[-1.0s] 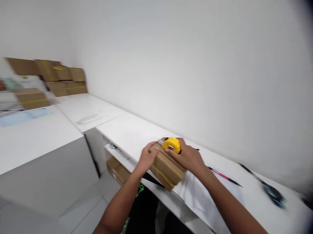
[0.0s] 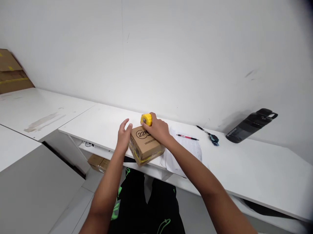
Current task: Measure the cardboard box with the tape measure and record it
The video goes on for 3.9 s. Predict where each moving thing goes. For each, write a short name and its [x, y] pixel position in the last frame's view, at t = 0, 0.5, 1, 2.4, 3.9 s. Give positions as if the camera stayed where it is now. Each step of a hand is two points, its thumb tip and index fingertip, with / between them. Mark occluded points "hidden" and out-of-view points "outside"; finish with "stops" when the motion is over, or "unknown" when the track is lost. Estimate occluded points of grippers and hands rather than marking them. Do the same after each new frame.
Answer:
yellow tape measure: [147, 120] [148, 121] [176, 151] [163, 120] [131, 122]
left hand: [131, 124]/[130, 119] [141, 127]/[145, 125] [141, 127]/[146, 125] [137, 127]/[140, 124] [142, 150]/[127, 137]
right hand: [143, 123]/[150, 116] [144, 123]/[150, 115] [171, 152]/[178, 141] [162, 122]/[163, 121] [129, 127]/[132, 121]

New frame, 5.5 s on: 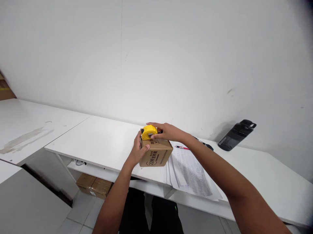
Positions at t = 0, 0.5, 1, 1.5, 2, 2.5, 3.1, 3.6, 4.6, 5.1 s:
small cardboard box with yellow tape: [156, 151] [156, 151] [156, 148] [156, 148] [156, 148] [156, 148] [155, 148] [156, 148] [153, 153] [155, 160]
yellow tape measure: [149, 133] [154, 133] [175, 136] [176, 136] [177, 136] [178, 136] [183, 138] [172, 134] [186, 145] [172, 152]
left hand: [148, 144]/[141, 131] [149, 145]/[145, 132] [149, 143]/[147, 133] unknown
right hand: [152, 137]/[147, 125] [157, 138]/[152, 126] [180, 141]/[174, 131] [181, 141]/[175, 131] [181, 142]/[175, 132] [182, 143]/[176, 132] [187, 144]/[180, 134] [177, 141]/[172, 132] [194, 148]/[187, 150] [177, 157]/[177, 152]

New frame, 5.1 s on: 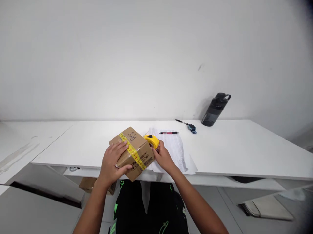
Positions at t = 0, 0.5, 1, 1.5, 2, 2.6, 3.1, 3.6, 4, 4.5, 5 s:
small cardboard box with yellow tape: [132, 153] [118, 130] stops
yellow tape measure: [153, 142] [138, 139] stops
red and black pen: [169, 133] [169, 133] [168, 131] [190, 150] [204, 150] [205, 149] [206, 150] [207, 150] [207, 150] stops
left hand: [130, 162]/[129, 145] [117, 135]/[115, 127] [179, 177]/[178, 164] [202, 186]/[200, 168] [198, 185]/[202, 168] [197, 181]/[202, 168] [195, 180]/[202, 169] stops
right hand: [152, 146]/[154, 141] [139, 146]/[134, 142] [170, 130]/[168, 127] [185, 139]/[186, 143] [191, 144]/[193, 152] [192, 145]/[193, 152] [192, 145]/[194, 153] [193, 145]/[195, 153] [193, 145]/[195, 153] [194, 144]/[197, 152] [195, 140]/[195, 150]

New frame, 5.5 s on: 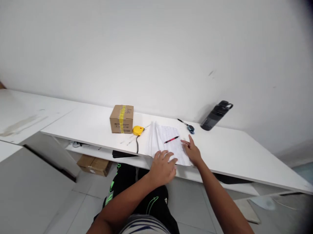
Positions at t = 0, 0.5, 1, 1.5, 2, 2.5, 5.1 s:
yellow tape measure: [138, 131] [137, 127] [146, 142] [138, 139] [115, 104] [129, 102] [133, 104]
left hand: [175, 171]/[177, 161] [139, 131]/[138, 125] [145, 146]/[147, 132] [122, 144]/[128, 140] [110, 102]/[110, 113] [102, 102]/[97, 107] unknown
right hand: [181, 143]/[185, 134] [178, 142]/[181, 135] [168, 147]/[162, 143] [130, 145]/[142, 134] [113, 108]/[121, 98] [128, 104]/[129, 98] [127, 104]/[133, 98]

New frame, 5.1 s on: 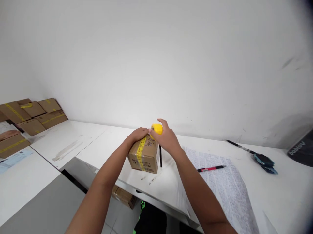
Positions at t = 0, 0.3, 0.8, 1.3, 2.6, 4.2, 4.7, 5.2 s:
small cardboard box with yellow tape: hidden [146, 157] [144, 154] [145, 158] [150, 164] [150, 166] [148, 168] [148, 160]
yellow tape measure: [157, 129] [153, 132] [159, 126] [142, 138] [150, 146] [144, 150] [145, 149] [144, 142]
right hand: [150, 131]/[157, 121] [148, 135]/[152, 124] [155, 127]/[161, 119] [138, 142]/[140, 132] [150, 152]/[143, 142] [144, 155]/[139, 145] [147, 160]/[144, 135] [225, 176]/[220, 171]

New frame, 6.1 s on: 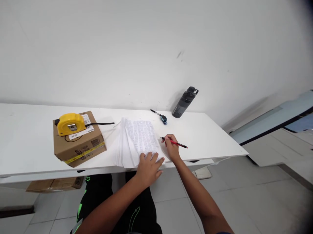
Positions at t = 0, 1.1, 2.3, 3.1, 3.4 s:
small cardboard box with yellow tape: [79, 141] [79, 141] [79, 141] [79, 141] [82, 147]
red and black pen: [174, 142] [168, 137] [169, 138] [159, 145] [149, 143]
left hand: [163, 169]/[164, 158] [160, 165]/[165, 155] [161, 168]/[165, 156] [146, 180]/[142, 161] [55, 151]/[48, 140]
right hand: [166, 136]/[165, 139] [161, 135]/[165, 142] [162, 136]/[167, 144] [156, 144]/[156, 136] [155, 142]/[157, 133]

